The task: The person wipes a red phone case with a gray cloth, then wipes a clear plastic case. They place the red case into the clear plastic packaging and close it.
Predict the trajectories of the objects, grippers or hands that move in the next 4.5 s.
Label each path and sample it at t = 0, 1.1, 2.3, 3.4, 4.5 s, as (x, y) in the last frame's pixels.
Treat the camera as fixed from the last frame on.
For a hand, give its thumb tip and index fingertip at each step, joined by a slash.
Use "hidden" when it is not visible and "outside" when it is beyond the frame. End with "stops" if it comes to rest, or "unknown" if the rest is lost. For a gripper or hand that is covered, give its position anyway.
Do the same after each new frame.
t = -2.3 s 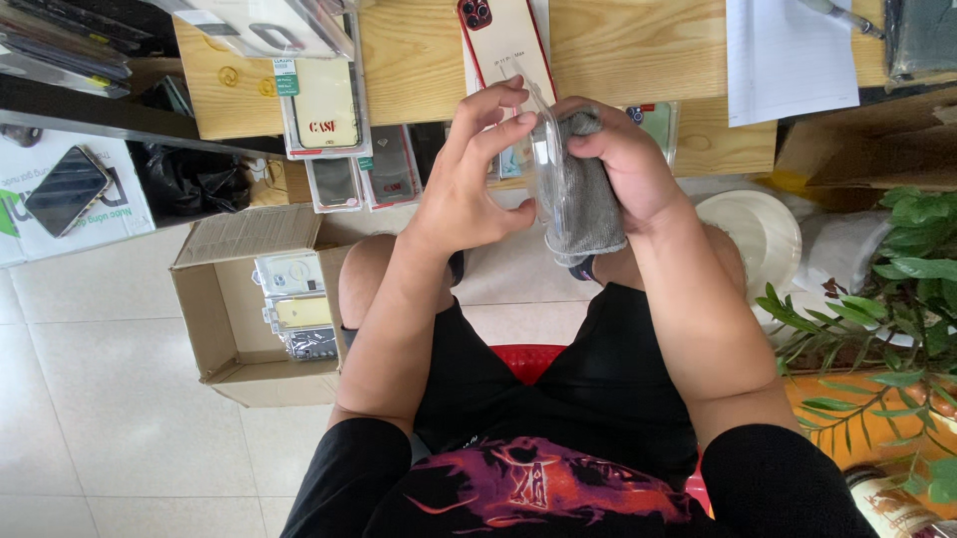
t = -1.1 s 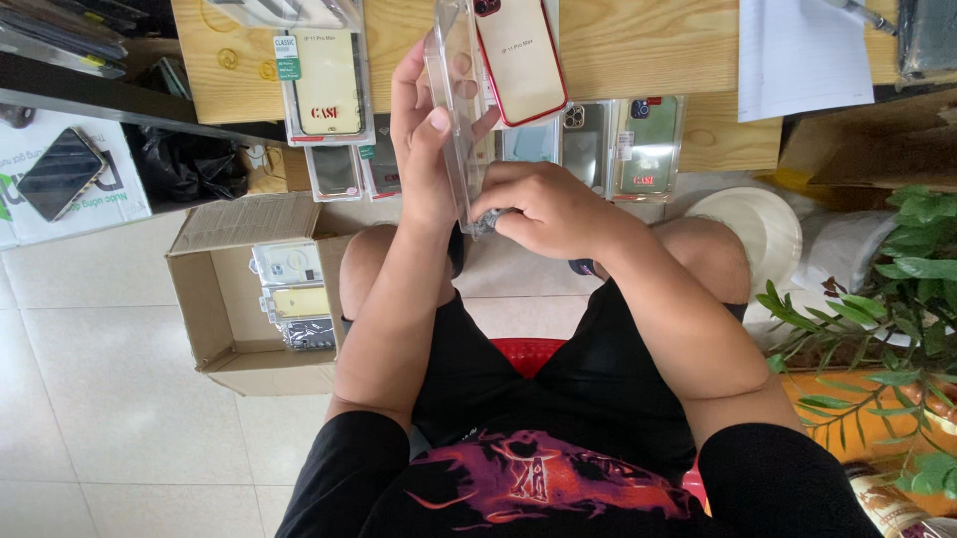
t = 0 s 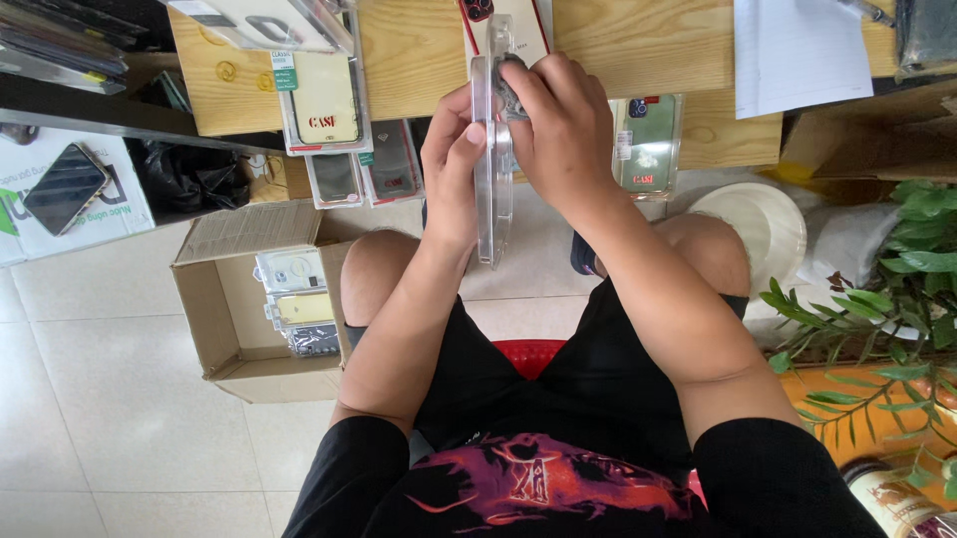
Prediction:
gray cloth: (510, 90) (534, 66) (485, 151) (551, 71) (464, 197)
clear plastic packaging: (490, 142) (495, 138) (443, 96) (501, 127) (430, 89)
left hand: (479, 128)/(493, 90) (467, 115)/(504, 52) (382, 90)/(432, 27) (492, 118)/(512, 49) (384, 73)/(407, 11)
right hand: (530, 114)/(508, 70) (524, 96)/(534, 42) (463, 203)/(431, 188) (579, 91)/(588, 32) (473, 218)/(452, 195)

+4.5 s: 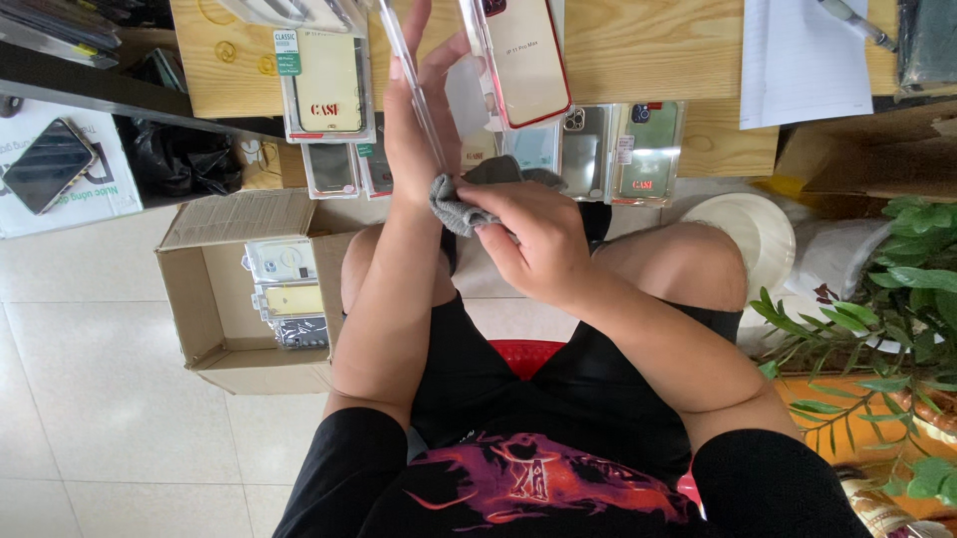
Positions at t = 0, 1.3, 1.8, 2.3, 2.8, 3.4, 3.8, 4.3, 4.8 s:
gray cloth: (476, 194) (502, 179) (518, 168) (506, 194) (485, 214) (509, 196) (530, 165) (561, 126) (560, 125)
clear plastic packaging: (446, 82) (474, 83) (513, 77) (452, 89) (444, 87) (428, 88) (436, 89) (481, 112) (477, 111)
left hand: (402, 63)/(426, 1) (443, 82)/(452, 14) (478, 98)/(499, 36) (396, 70)/(440, 2) (384, 63)/outside (358, 63)/outside (364, 59)/outside (416, 78)/(473, 13) (409, 82)/(473, 17)
right hand: (484, 216)/(464, 191) (493, 170)/(492, 140) (507, 151)/(510, 127) (522, 196)/(480, 179) (511, 203)/(476, 211) (533, 185)/(495, 186) (569, 165)/(518, 160) (558, 124)/(544, 107) (565, 133)/(541, 108)

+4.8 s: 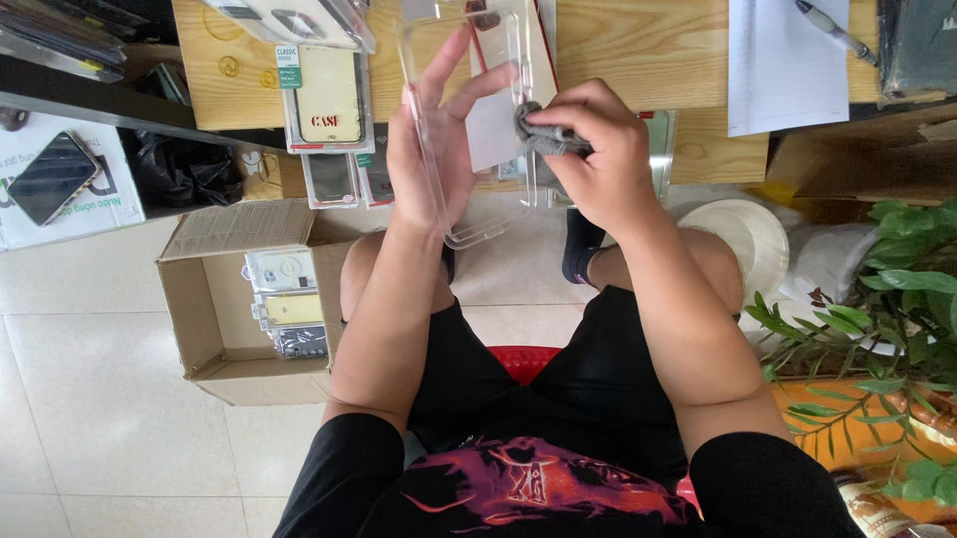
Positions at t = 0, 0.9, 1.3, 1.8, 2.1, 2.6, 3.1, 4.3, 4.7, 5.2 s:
gray cloth: (550, 133) (592, 95) (606, 74) (607, 60) (607, 73) (573, 109) (606, 72) (605, 79) (586, 81) (577, 91)
clear plastic packaging: (470, 120) (503, 120) (519, 132) (530, 141) (534, 149) (522, 129) (534, 148) stops
left hand: (403, 93)/(464, 31) (447, 96)/(501, 57) (466, 108)/(527, 65) (487, 124)/(533, 74) (499, 126)/(545, 84) (482, 118)/(514, 65) (495, 125)/(541, 83) (520, 123)/(555, 92) (516, 119)/(548, 93) (515, 119)/(545, 97)
right hand: (556, 141)/(531, 117) (577, 77)/(590, 59) (584, 70)/(593, 51) (616, 66)/(599, 36) (613, 67)/(594, 44) (580, 113)/(564, 77) (599, 68)/(591, 43) (583, 68)/(585, 48) (598, 75)/(573, 59) (588, 78)/(564, 67)

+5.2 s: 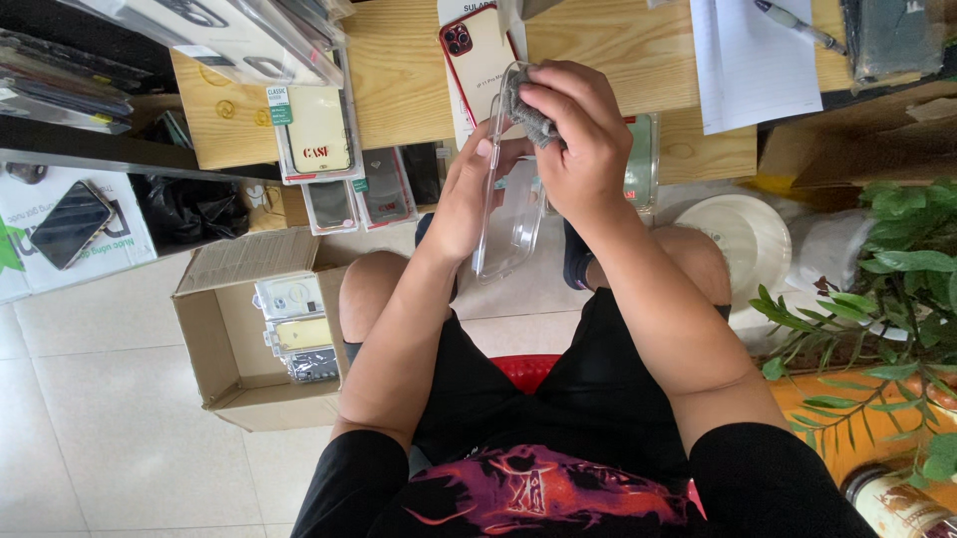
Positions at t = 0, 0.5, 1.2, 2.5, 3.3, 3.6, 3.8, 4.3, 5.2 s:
gray cloth: (532, 111) (571, 100) (590, 64) (595, 53) stops
clear plastic packaging: (510, 170) (506, 159) (434, 134) (394, 138) (394, 132) (400, 122) (413, 120) (431, 124) (440, 128)
red-edged phone case: (481, 66) (481, 66) (481, 66) (481, 66) (496, 82) (496, 86) (476, 98) (432, 119) (422, 137)
left hand: (484, 139)/(517, 116) (471, 140)/(505, 99) (402, 117)/(423, 83) (330, 147)/(402, 66) (328, 141)/(397, 68) (358, 110)/(396, 66) (376, 105)/(402, 78) (404, 106)/(411, 75) (387, 106)/(453, 84)
right hand: (549, 96)/(525, 88) (562, 81)/(569, 54) (603, 47)/(615, 27) (485, 123)/(521, 57) (538, 77)/(557, 50) (539, 85)/(533, 66) (517, 114)/(515, 98) (474, 167)/(471, 148) (455, 167)/(460, 119)

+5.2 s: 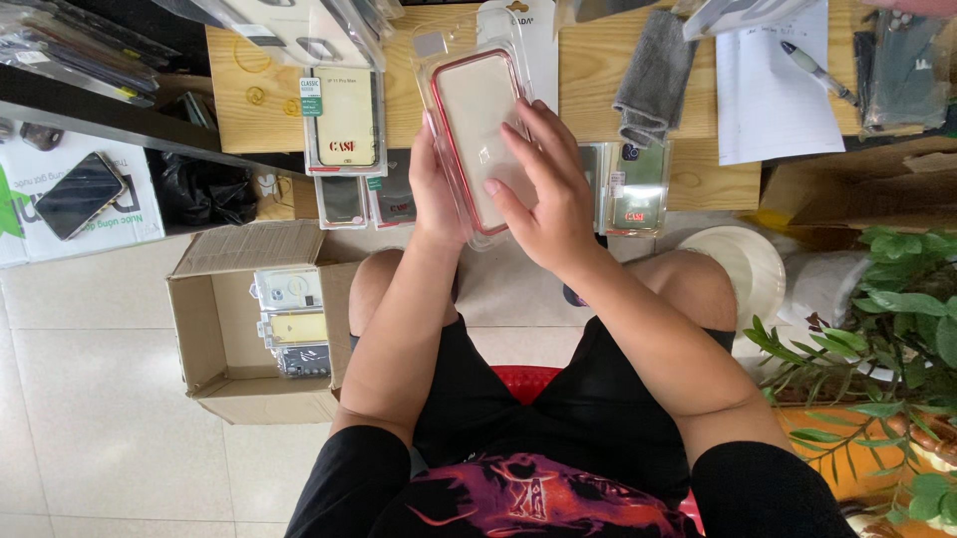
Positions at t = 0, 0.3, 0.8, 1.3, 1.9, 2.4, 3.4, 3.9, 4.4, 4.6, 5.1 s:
clear plastic packaging: (478, 134) (478, 129) (497, 150) (519, 169) (498, 125) (498, 106) (494, 80) (495, 82) (496, 88) (496, 90) (470, 116)
red-edged phone case: (483, 140) (481, 135) (502, 158) (521, 178) (500, 134) (500, 117) (494, 87) (497, 90) (496, 94) (496, 96) (472, 125)
left hand: (430, 109)/(493, 95) (439, 109)/(493, 89) (478, 133)/(494, 119) (483, 129)/(508, 124) (465, 110)/(480, 105) (473, 134)/(478, 108) (482, 159)/(461, 82) (482, 160)/(466, 96) (470, 135)/(477, 116) (465, 136)/(471, 121) (425, 96)/(426, 130)
right hand: (490, 174)/(501, 128) (463, 202)/(475, 140) (549, 128)/(570, 81) (558, 122)/(559, 125) (534, 152)/(532, 155) (534, 174)/(524, 142) (535, 159)/(531, 133) (533, 160)/(531, 134) (535, 157)/(533, 133) (534, 160)/(535, 140) (525, 179)/(525, 153)

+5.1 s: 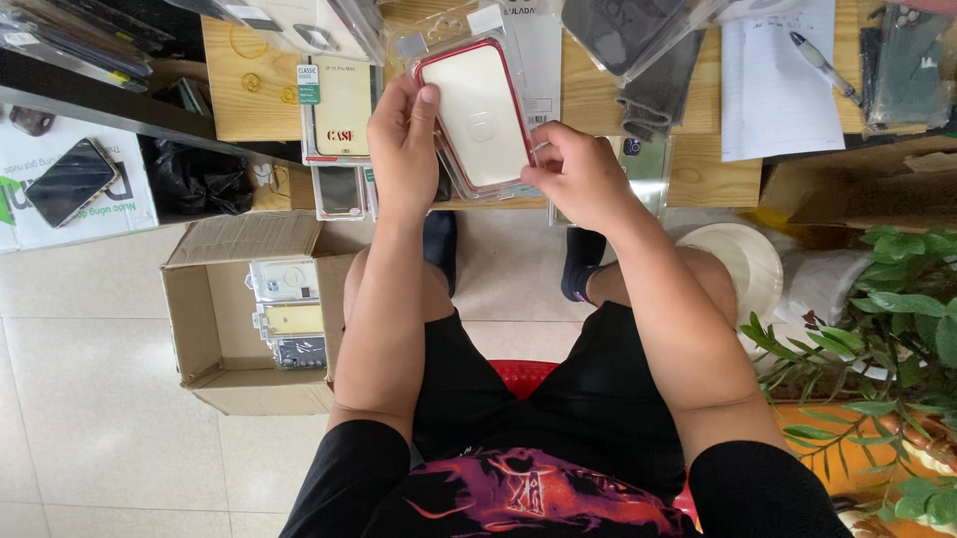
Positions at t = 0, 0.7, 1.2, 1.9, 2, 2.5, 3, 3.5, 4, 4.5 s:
clear plastic packaging: (471, 108) (467, 120) (508, 157) (517, 157) (502, 141) (451, 111) (442, 122) (434, 93) (463, 99) (493, 160)
red-edged phone case: (474, 117) (470, 129) (507, 166) (516, 166) (500, 147) (455, 120) (446, 129) (433, 81) (461, 104) (496, 160)
white Sulada backing card: (531, 67) (531, 67) (531, 67) (531, 67) (531, 67) (523, 79) (506, 101) (470, 186) (500, 190) (538, 268)
left hand: (426, 86)/(426, 121) (407, 84)/(422, 114) (474, 107)/(481, 98) (489, 118)/(494, 94) (467, 102)/(470, 87) (440, 130)/(436, 114) (428, 140)/(423, 116) (445, 111)/(447, 115) (491, 152)/(474, 116) (504, 166)/(503, 147)
right hand: (526, 173)/(526, 147) (512, 186)/(519, 169) (554, 109)/(549, 85) (565, 97)/(582, 134) (526, 137)/(531, 106) (539, 122)/(563, 107) (542, 145)/(562, 124) (463, 211)/(460, 209) (552, 128)/(557, 120) (577, 147)/(566, 96)

